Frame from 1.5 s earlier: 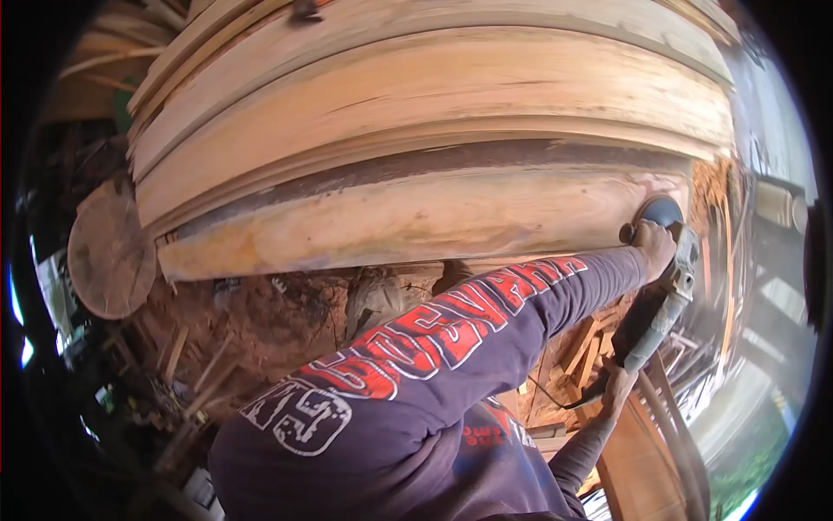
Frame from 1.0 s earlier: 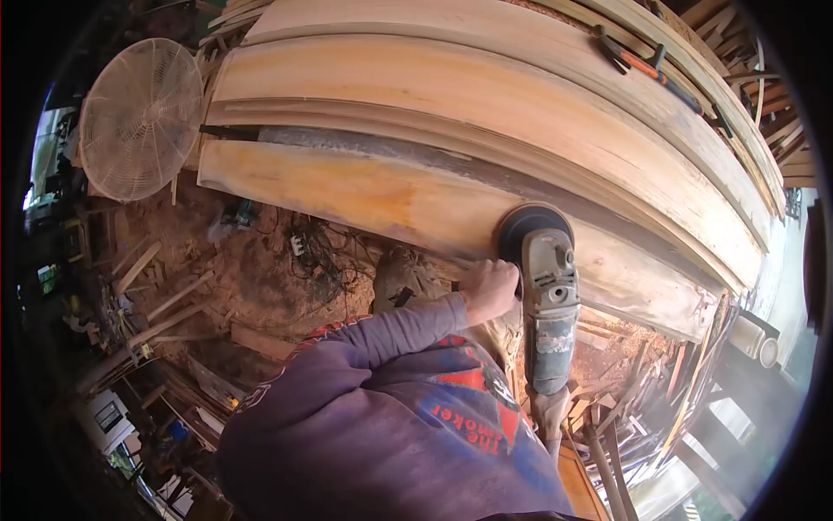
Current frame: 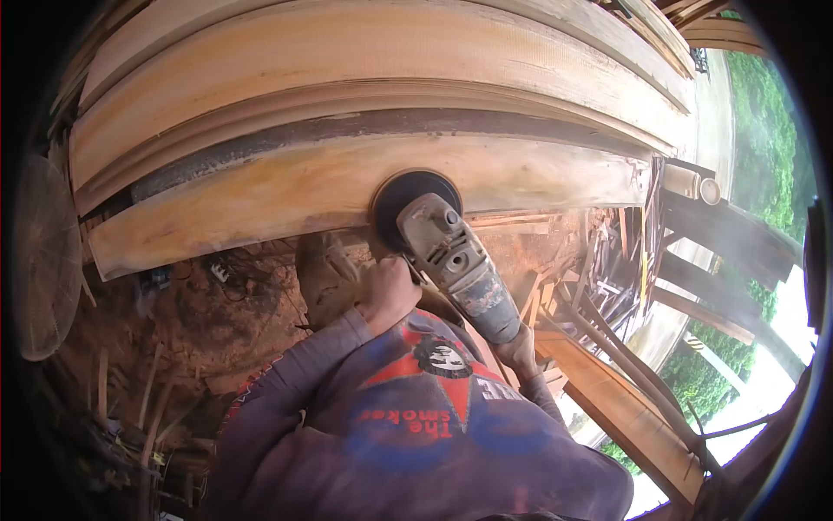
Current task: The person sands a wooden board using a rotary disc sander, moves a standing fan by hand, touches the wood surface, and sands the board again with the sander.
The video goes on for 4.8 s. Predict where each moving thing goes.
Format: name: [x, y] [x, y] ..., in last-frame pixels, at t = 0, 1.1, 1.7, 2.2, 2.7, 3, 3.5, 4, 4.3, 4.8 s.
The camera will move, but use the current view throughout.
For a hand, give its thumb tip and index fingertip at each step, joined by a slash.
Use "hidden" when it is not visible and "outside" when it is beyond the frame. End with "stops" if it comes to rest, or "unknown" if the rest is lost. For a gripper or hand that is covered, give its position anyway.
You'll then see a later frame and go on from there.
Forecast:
rotary disc sander: [456, 263] [534, 224] [422, 240] [525, 256] [592, 253] [573, 232] [466, 228] [459, 242] [508, 253] [575, 251]
left hand: [411, 280]/[401, 274] [504, 188]/[499, 190] [375, 213]/[372, 211] [494, 238]/[492, 224] [582, 219]/[578, 220] [560, 193]/[555, 194] [424, 199]/[419, 189] [417, 211]/[411, 207] [475, 221]/[469, 216] [560, 229]/[559, 219]
right hand: [489, 331]/[495, 317] [492, 305]/[496, 307] [416, 328]/[425, 321] [501, 329]/[505, 325] [542, 315]/[544, 318] [524, 300]/[526, 301] [449, 311]/[453, 304] [443, 325]/[452, 315] [488, 328]/[492, 324] [546, 317]/[549, 311]

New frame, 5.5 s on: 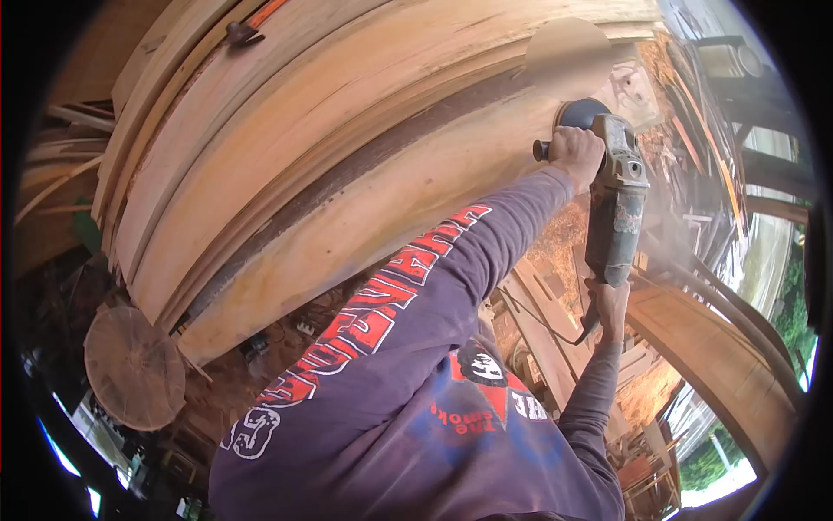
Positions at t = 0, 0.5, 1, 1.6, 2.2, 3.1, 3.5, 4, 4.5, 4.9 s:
rotary disc sander: [618, 190] [444, 275] [275, 318] [264, 322] [332, 285] [213, 348] [193, 355] [199, 361] [225, 351] [221, 349]
left hand: [583, 155]/[581, 158] [381, 267]/[377, 263] [252, 342]/[252, 341] [251, 343]/[252, 342] [294, 308]/[293, 305] [211, 373]/[214, 371] [198, 374]/[199, 372] [200, 376]/[202, 375] [213, 372]/[215, 369] [211, 370]/[212, 367]
right hand: [590, 281]/[595, 282] [460, 351]/[473, 342] [335, 359]/[343, 343] [316, 357]/[324, 335] [386, 352]/[403, 339] [250, 372]/[255, 356] [218, 374]/[217, 358] [225, 387]/[227, 373] [270, 391]/[278, 383] [266, 385]/[274, 374]

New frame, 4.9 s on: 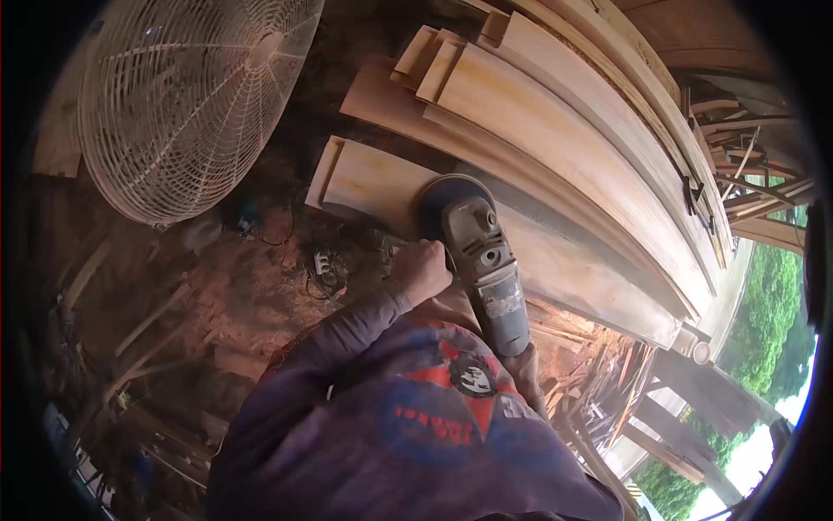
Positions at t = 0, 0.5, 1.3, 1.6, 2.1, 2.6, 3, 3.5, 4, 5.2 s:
rotary disc sander: [489, 268] [400, 219] [524, 287] [558, 310] [563, 309] [471, 250] [405, 232] [460, 282] [532, 322] [390, 244]
left hand: [443, 271]/[435, 264] [362, 224]/[346, 222] [489, 285]/[481, 280] [537, 297]/[533, 289] [543, 295]/[540, 292] [421, 258]/[412, 257] [356, 251]/[348, 246] [417, 291]/[404, 281] [499, 333]/[491, 326] [350, 264]/[339, 258]
right hand: [493, 348]/[502, 341] [459, 298]/[470, 281] [517, 362]/[523, 357] [530, 374]/[534, 372] [530, 371]/[534, 370] [492, 328]/[501, 323] [459, 304]/[471, 286] [502, 345]/[512, 328] [533, 381]/[541, 377] [452, 314]/[462, 298]

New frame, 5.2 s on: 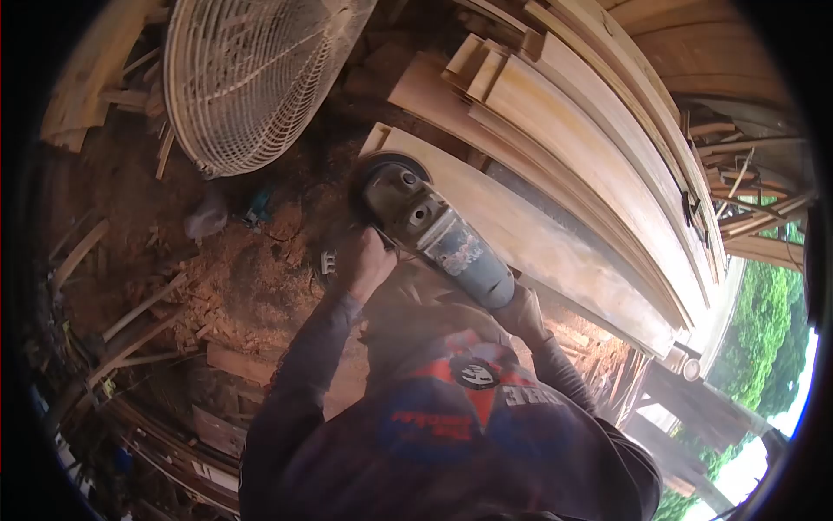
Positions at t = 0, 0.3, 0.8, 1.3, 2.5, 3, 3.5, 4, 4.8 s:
rotary disc sander: [432, 229] [455, 253] [534, 318] [579, 346] [572, 334] [607, 364] [605, 340] [579, 292] [576, 303]
left hand: [392, 247]/[380, 241] [414, 269]/[403, 260] [498, 323]/[487, 317] [552, 337]/[548, 329] [562, 320]/[557, 309] [606, 346]/[604, 337] [598, 312]/[594, 311] [552, 270]/[553, 262] [538, 252]/[538, 232]
right hand: [488, 301]/[496, 287] [504, 327]/[513, 309] [542, 378]/[548, 368] [555, 400]/[555, 398] [535, 392]/[536, 389] [561, 405]/[560, 405] [554, 390]/[553, 392] [541, 358]/[541, 360] [536, 366]/[536, 369]

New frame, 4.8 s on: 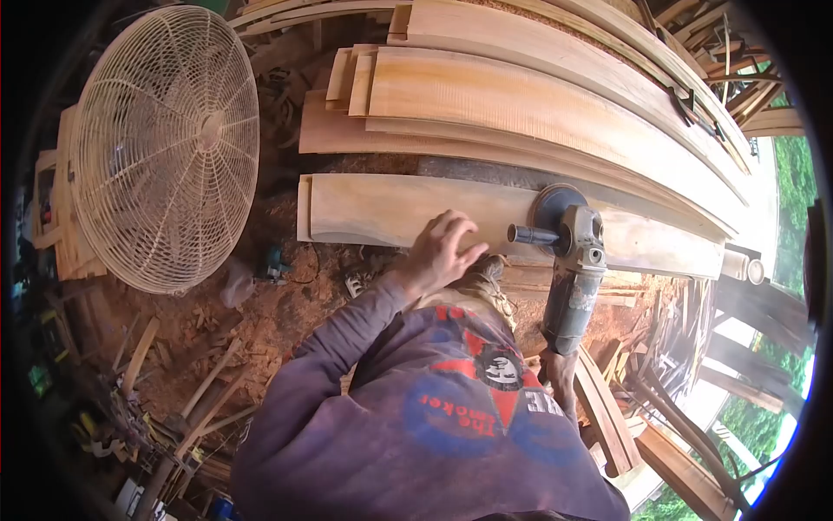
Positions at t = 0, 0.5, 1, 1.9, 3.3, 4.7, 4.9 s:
rotary disc sander: [578, 271] [596, 238] [595, 203] [603, 229] stops
standing fan with wire cage: [167, 147] [167, 147] [167, 147] [167, 147] [175, 194] [175, 251] [172, 248]
left hand: [482, 250]/[472, 229] [543, 301]/[542, 279] [491, 353]/[478, 345] [174, 311]/[105, 291] [157, 331]/[142, 307] [190, 385]/[161, 362] [191, 383]/[161, 361]
right hand: [547, 352]/[549, 354] [632, 300]/[638, 285] [644, 250]/[648, 229] [362, 154]/[396, 118] [193, 109]/[215, 94] [174, 153]/[195, 130] [177, 154]/[199, 131]

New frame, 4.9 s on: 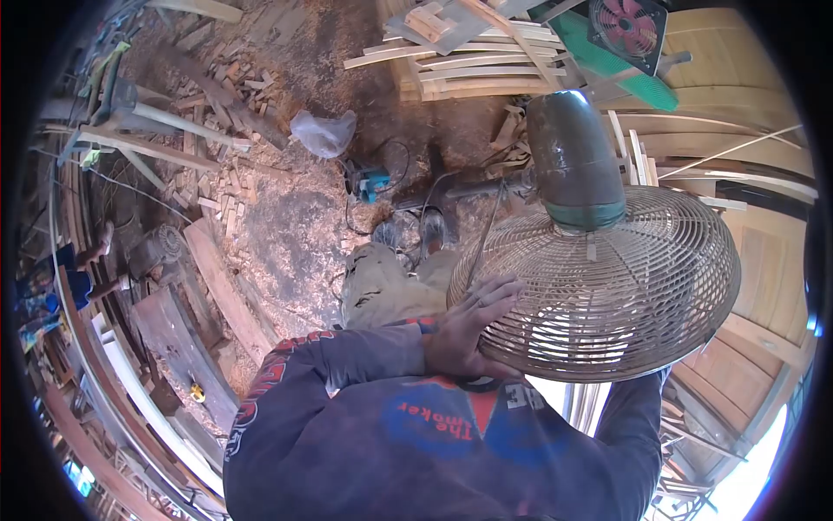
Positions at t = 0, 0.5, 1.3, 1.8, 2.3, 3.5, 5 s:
rotary disc sander: [552, 457] [552, 457] [552, 457] [552, 457] [552, 457] [552, 457] [525, 441]
standing fan with wire cage: [596, 274] [603, 277] [599, 288] [628, 298] [615, 286] [613, 266] [613, 266]
left hand: [510, 378]/[514, 301] [545, 345]/[551, 273] [569, 299]/[569, 229] [541, 351]/[562, 278] [524, 354]/[553, 282] [530, 473]/[536, 461] [519, 439]/[513, 433]
right hand: [647, 268]/[641, 261] [647, 284]/[641, 277] [656, 284]/[649, 279] unknown

